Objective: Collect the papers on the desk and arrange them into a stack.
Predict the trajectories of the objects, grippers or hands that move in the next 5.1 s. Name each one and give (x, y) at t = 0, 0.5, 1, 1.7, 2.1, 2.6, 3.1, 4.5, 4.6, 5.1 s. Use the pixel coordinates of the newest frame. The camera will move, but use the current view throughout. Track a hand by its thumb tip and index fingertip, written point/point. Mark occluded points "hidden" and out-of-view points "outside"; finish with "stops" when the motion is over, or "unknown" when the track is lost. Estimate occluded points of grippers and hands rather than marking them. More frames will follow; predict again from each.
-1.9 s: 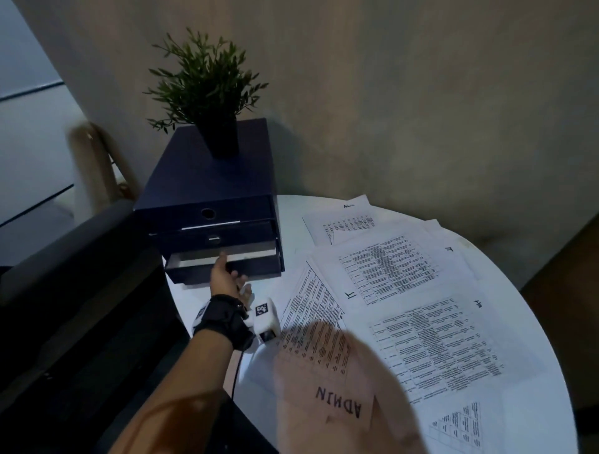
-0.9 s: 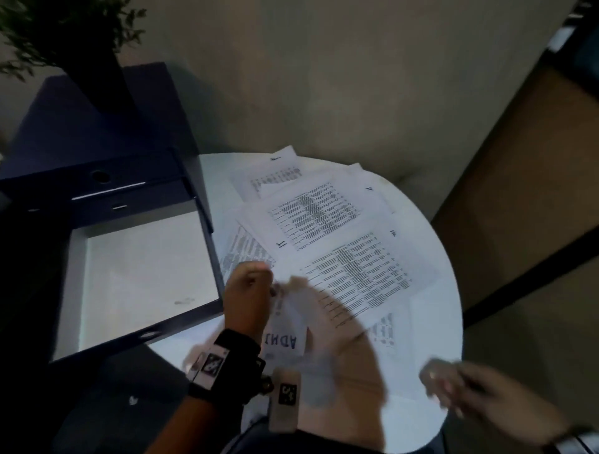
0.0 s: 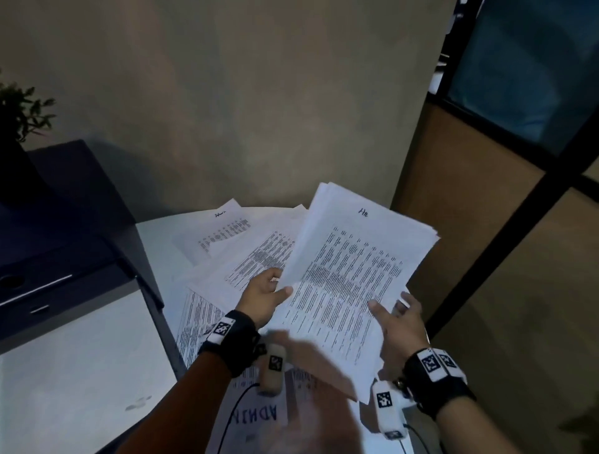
stack of printed papers: (348, 286) (365, 264) (342, 313) stops
printed sheets marked IT: (257, 262) (257, 262) (268, 268) (276, 271) (262, 201) (341, 309) stops
printed sheets marked ADMIN in large letters: (211, 342) (211, 342) (211, 342) (211, 342) (211, 342) (211, 342) (236, 334) (254, 342) stops
left hand: (291, 291)/(289, 283) (313, 294)/(300, 270) (225, 282)/(207, 273) (243, 279)/(233, 273) (211, 224)/(211, 223) (292, 316)/(292, 301) (215, 323)/(182, 325) (229, 337)/(188, 334) (230, 337)/(191, 335) (234, 338)/(188, 334)
right hand: (369, 303)/(388, 299) (369, 296)/(368, 311) (356, 322)/(371, 328) (348, 317)/(368, 328) (350, 322)/(368, 335) (360, 311)/(363, 318) (359, 326)/(382, 317) (358, 326)/(375, 317) (359, 326)/(378, 318) (358, 325)/(381, 314)

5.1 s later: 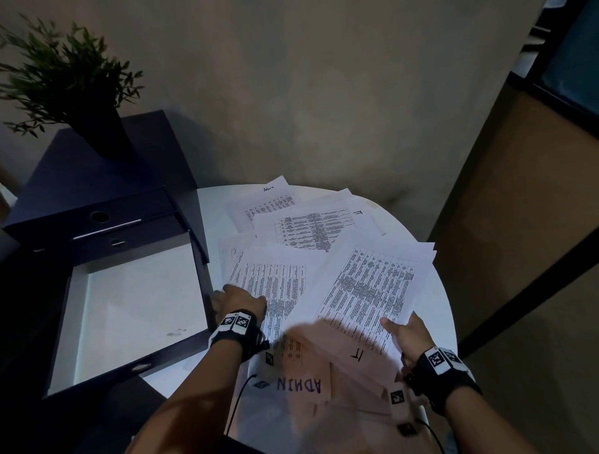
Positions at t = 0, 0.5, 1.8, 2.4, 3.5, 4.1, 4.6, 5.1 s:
stack of printed papers: (365, 300) (363, 301) (350, 300) (355, 294) (370, 299) (365, 289) (361, 289) (363, 306)
printed sheets marked ADMIN in large letters: (271, 300) (279, 312) (309, 236) (330, 241) hidden hidden hidden hidden
printed sheets marked IT: (314, 227) (314, 227) (314, 227) (312, 233) (362, 285) (364, 282) (362, 284) (362, 302)
printed sheets marked HR: hidden hidden (252, 226) (252, 226) (252, 226) (267, 257) (275, 250) (306, 150)
left hand: (261, 299)/(224, 288) (262, 305)/(230, 295) (308, 242)/(303, 246) (283, 226)/(278, 214) (322, 297)/(309, 287) (255, 280)/(228, 274) (262, 276)/(251, 267) (277, 176)/(266, 166)
right hand: (381, 313)/(410, 310) (380, 315)/(408, 310) (378, 313)/(393, 317) (382, 304)/(401, 327) (387, 294)/(383, 299) (381, 302)/(404, 291) (383, 302)/(404, 290) (385, 304)/(394, 293)

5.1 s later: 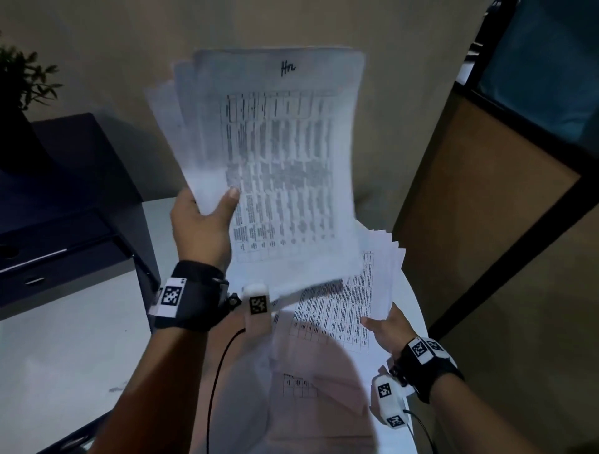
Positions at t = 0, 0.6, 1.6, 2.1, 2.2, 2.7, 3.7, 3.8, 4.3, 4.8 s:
stack of printed papers: (337, 318) (336, 301) (278, 301) (276, 299) (277, 299) (267, 302) (285, 317) stops
printed sheets marked HR: (276, 168) (335, 292) (266, 299) (254, 300) (252, 300) (237, 298) hidden hidden hidden hidden
printed sheets marked IT: (304, 393) hidden (338, 339) (368, 311) (379, 294) (335, 236) (287, 315) stops
printed sheets marked IT: (270, 226) (270, 226) (270, 226) (270, 226) (270, 226) (270, 226) (275, 224) (276, 224) (291, 215) (345, 176)
left hand: (237, 190)/(223, 180) (290, 288)/(270, 274) (238, 297)/(212, 298) (236, 298)/(214, 299) (234, 300)/(218, 301) (236, 304)/(230, 304) (248, 305)/(238, 301) stops
right hand: (359, 314)/(366, 301) (363, 310)/(375, 291) (355, 332)/(371, 316) (387, 290)/(389, 294) (407, 261)/(402, 261) (361, 219)/(357, 214) (324, 237)/(341, 236) (326, 240)/(341, 232) (332, 226)/(336, 238) (378, 190)/(396, 202)

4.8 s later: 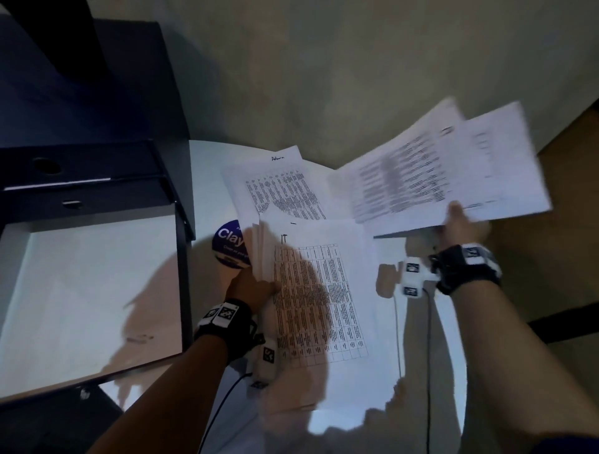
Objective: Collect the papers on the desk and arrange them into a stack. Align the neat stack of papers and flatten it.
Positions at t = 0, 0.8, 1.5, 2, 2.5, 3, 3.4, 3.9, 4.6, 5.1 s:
stack of printed papers: (316, 304) (313, 331) (363, 311) (362, 311) (363, 310) (363, 312) (374, 307) (392, 283) (390, 243) (393, 246)
printed sheets marked IT: (431, 173) (317, 327) (366, 313) (366, 316) (365, 315) (366, 317) hidden hidden hidden hidden
printed sheets marked Admin in small letters: (279, 190) (279, 190) (279, 190) (293, 211) (300, 206) (357, 128) (412, 326) (443, 328) hidden hidden
left hand: (282, 283)/(268, 275) (287, 284)/(279, 276) (326, 266)/(311, 252) (273, 232)/(242, 232) (269, 232)/(267, 230) (291, 172)/(289, 167) (322, 292)/(305, 277) (333, 263)/(298, 226) (337, 251)/(322, 221) (343, 229)/(327, 191)
right hand: (464, 200)/(477, 219) (348, 270)/(354, 258) (397, 304)/(400, 296) (392, 313)/(403, 312) (393, 311)/(400, 308) (395, 310)/(409, 312) (418, 302)/(412, 306) (410, 311)/(426, 289) (412, 284)/(440, 264) (427, 274)/(462, 250)

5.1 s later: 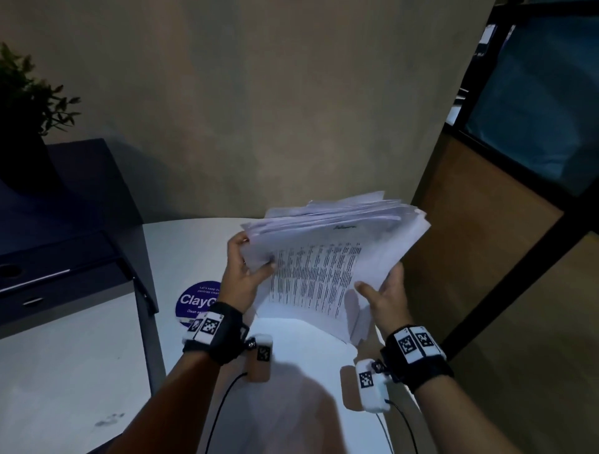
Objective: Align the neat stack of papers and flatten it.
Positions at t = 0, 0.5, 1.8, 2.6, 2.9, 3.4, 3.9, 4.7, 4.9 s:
stack of printed papers: (323, 267) (322, 271) (315, 282) (320, 270) (325, 276) (327, 273) (326, 276) stops
left hand: (280, 263)/(261, 236) (279, 265)/(267, 248) (265, 253)/(266, 219) (263, 286)/(260, 261) (266, 282)/(261, 268) (269, 281)/(255, 262) (264, 269)/(255, 256) (248, 230)/(249, 240) (250, 230)/(251, 240)
right hand: (356, 282)/(376, 256) (356, 288)/(372, 261) (370, 268)/(356, 254) (377, 283)/(382, 275) (380, 296)/(395, 282) (389, 293)/(403, 278) (382, 291)/(401, 273) (399, 260)/(398, 268) (403, 258)/(398, 269)

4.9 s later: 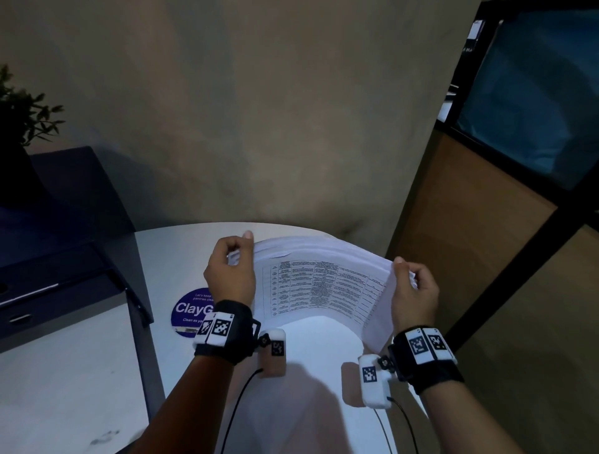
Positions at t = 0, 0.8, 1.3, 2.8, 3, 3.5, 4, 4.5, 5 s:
stack of printed papers: (320, 284) (321, 281) (311, 297) (308, 284) (308, 286) (308, 287) (308, 278) (295, 276) (301, 281)
left hand: (244, 236)/(245, 246) (266, 280)/(246, 255) (250, 298)/(232, 268) (231, 249)/(234, 257) (227, 250)/(232, 257) (221, 252)/(235, 258) (252, 281)/(241, 264) (229, 296)/(223, 267) (236, 300)/(227, 279)
right hand: (399, 259)/(395, 271) (377, 292)/(401, 272) (379, 301)/(399, 276) (385, 255)/(382, 264) (388, 256)/(384, 264) (390, 253)/(391, 258) (369, 269)/(380, 259) (355, 282)/(371, 262) (356, 288)/(375, 266)

